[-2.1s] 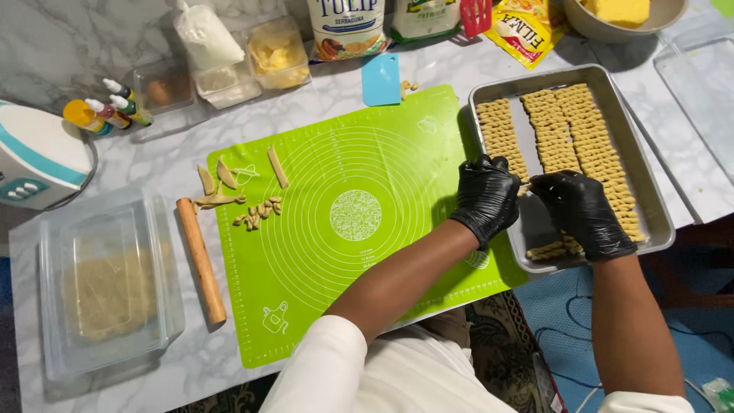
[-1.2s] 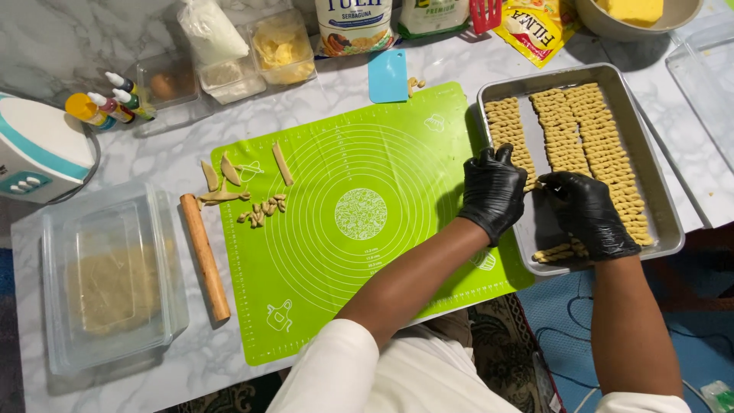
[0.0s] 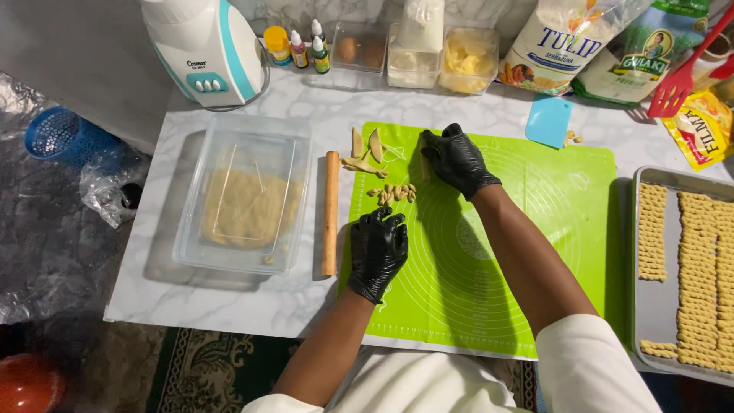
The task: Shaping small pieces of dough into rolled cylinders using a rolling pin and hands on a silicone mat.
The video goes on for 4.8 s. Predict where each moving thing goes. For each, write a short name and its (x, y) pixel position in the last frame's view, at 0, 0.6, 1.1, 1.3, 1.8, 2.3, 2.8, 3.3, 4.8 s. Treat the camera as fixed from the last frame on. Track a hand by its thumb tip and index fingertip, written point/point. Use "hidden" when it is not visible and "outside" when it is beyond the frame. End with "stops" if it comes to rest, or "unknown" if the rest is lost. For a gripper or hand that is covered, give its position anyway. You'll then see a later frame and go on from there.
strip of dough: (425, 168) (425, 169) (428, 167) (444, 201) (462, 227) (461, 228) (460, 229) (460, 229) hidden
left hand: (401, 227)/(402, 219) (402, 229)/(404, 218) (420, 213)/(404, 195) (441, 208)/(439, 188) (442, 238)/(447, 205) (444, 246)/(454, 209) (443, 251)/(460, 221) (436, 269)/(453, 228) (446, 258)/(466, 223)
right hand: (429, 156)/(427, 143) (421, 152)/(426, 143) (436, 159)/(434, 148) (460, 195)/(462, 187) (480, 237)/(479, 213) (457, 242)/(460, 213) (460, 259)/(459, 230) (458, 263)/(467, 225) (467, 259)/(469, 222)

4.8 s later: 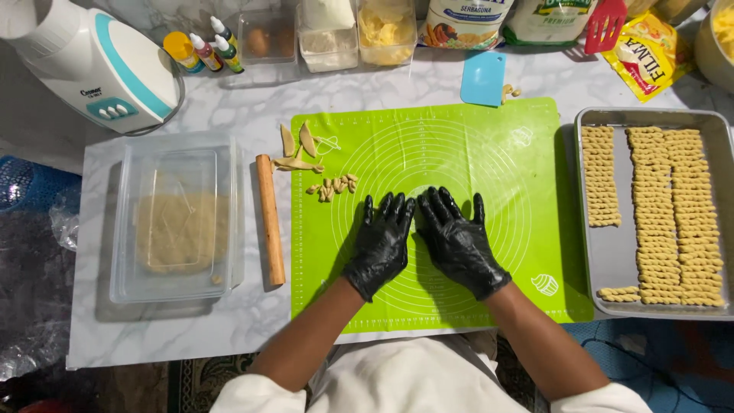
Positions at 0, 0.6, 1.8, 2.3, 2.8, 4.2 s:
left hand: (400, 240)/(414, 201) (391, 244)/(402, 204) (396, 241)/(391, 208) (405, 255)/(398, 218) (405, 248)/(390, 221) (426, 233)/(386, 189)
right hand: (421, 238)/(417, 200) (410, 239)/(410, 202) (434, 234)/(442, 188) (429, 223)/(430, 178) (447, 212)/(435, 176) (416, 220)/(411, 204)

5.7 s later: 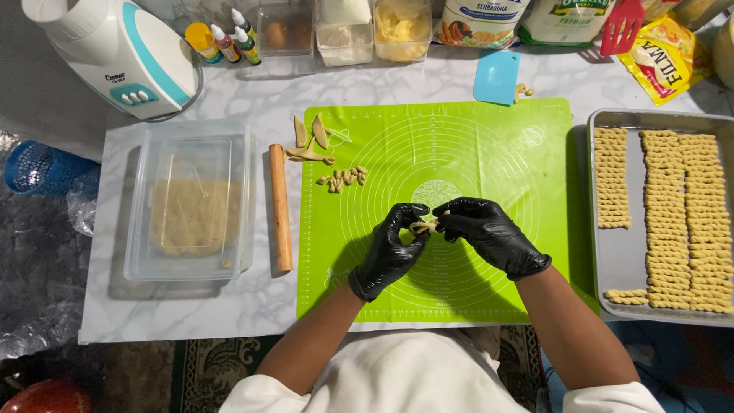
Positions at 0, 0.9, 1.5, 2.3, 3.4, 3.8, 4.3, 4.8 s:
strip of dough: (424, 226) (428, 221) (428, 221) (425, 220) (425, 204) (430, 204) (428, 205) (423, 204)
left hand: (428, 226)/(425, 204) (427, 225)/(426, 214) (420, 222)/(419, 215) (414, 216)/(413, 207) (407, 208)/(409, 200) (426, 212)/(427, 200) (421, 205)/(418, 196) (410, 201)/(409, 199)
right hand: (442, 217)/(438, 211) (438, 221)/(435, 209) (438, 220)/(436, 213) (438, 223)/(435, 215) (438, 203)/(438, 194) (436, 201)/(434, 194) (448, 204)/(442, 199) (445, 203)/(441, 201)

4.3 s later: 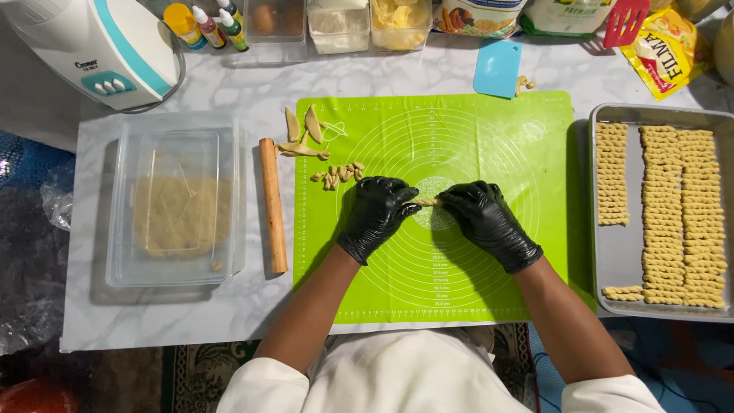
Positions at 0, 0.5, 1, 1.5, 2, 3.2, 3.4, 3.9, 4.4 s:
blue plastic dough scraper: (497, 69) (497, 69) (497, 69) (492, 59) (470, 138) (489, 108) (496, 70) stops
left hand: (419, 204)/(416, 195) (409, 200)/(407, 198) (402, 204)/(404, 200) (401, 205)/(404, 196) (402, 205)/(403, 197) (453, 190)/(447, 180) (450, 180)/(448, 178) (400, 212)/(403, 194) (421, 210)/(416, 205)
right hand: (445, 201)/(440, 197) (442, 200)/(439, 199) (475, 79)/(524, 78) (468, 76)/(533, 69) (475, 140)/(484, 133) (495, 108)/(501, 104) (511, 91)/(538, 75) (434, 205)/(432, 193) (453, 205)/(450, 202)

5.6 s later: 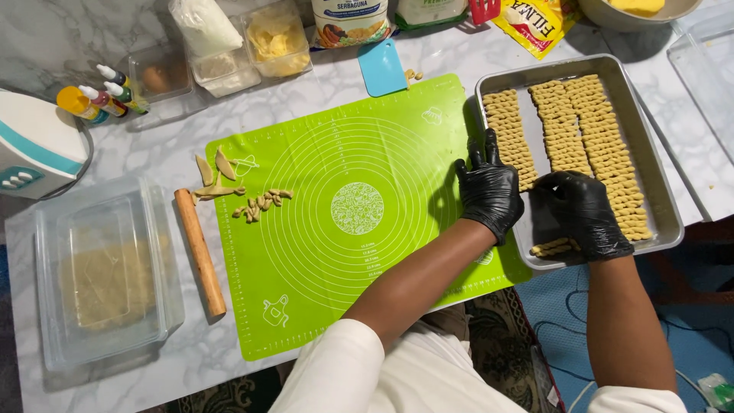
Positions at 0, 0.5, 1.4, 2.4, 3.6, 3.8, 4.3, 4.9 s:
bunch of dough scraps: (262, 204) (262, 204) (261, 198) (212, 166) (233, 159) (234, 185) (299, 210) (315, 215)
wooden rolling pin: (200, 252) (200, 252) (200, 252) (186, 251) (178, 258) stops
left hand: (524, 202)/(519, 192) (399, 201)/(397, 199) (233, 225)/(220, 209) (227, 228)/(209, 213) (216, 228)/(215, 223) (220, 213)/(223, 210) (299, 215)/(297, 200) (327, 226)/(309, 208)
right hand: (546, 198)/(537, 183) (503, 220)/(507, 201) (272, 174)/(265, 181) (219, 179)/(207, 137) (224, 155)/(221, 139) (230, 178)/(224, 165) (304, 223)/(286, 195) (327, 219)/(314, 201)

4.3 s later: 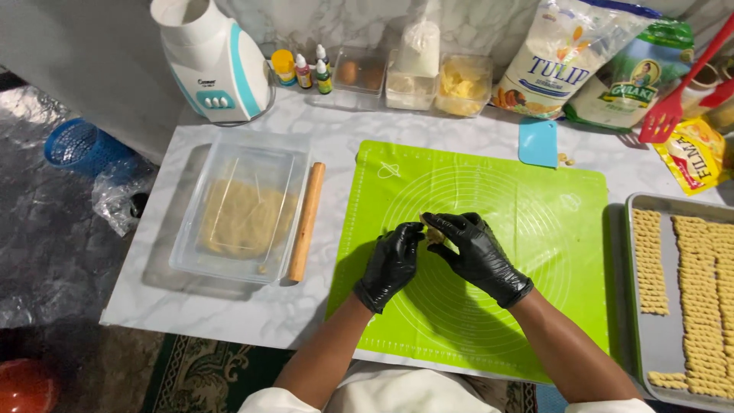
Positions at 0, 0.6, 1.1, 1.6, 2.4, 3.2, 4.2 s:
blue plastic dough scraper: (538, 142) (538, 142) (536, 133) (525, 140) (256, 173) (217, 177) (238, 171)
clear plastic container lid: (241, 208) (241, 208) (241, 208) (241, 208) (186, 178) stops
left hand: (418, 237)/(422, 223) (436, 257)/(426, 234) (378, 250)/(374, 224) (284, 277)/(279, 262) (184, 243)/(170, 246) (177, 247)/(164, 246) (186, 251)/(184, 240)
right hand: (423, 246)/(421, 215) (434, 250)/(430, 229) (516, 142)/(558, 126) (518, 142)/(530, 134) (268, 179)/(267, 159) (225, 177)/(230, 173) (243, 169)/(250, 165)

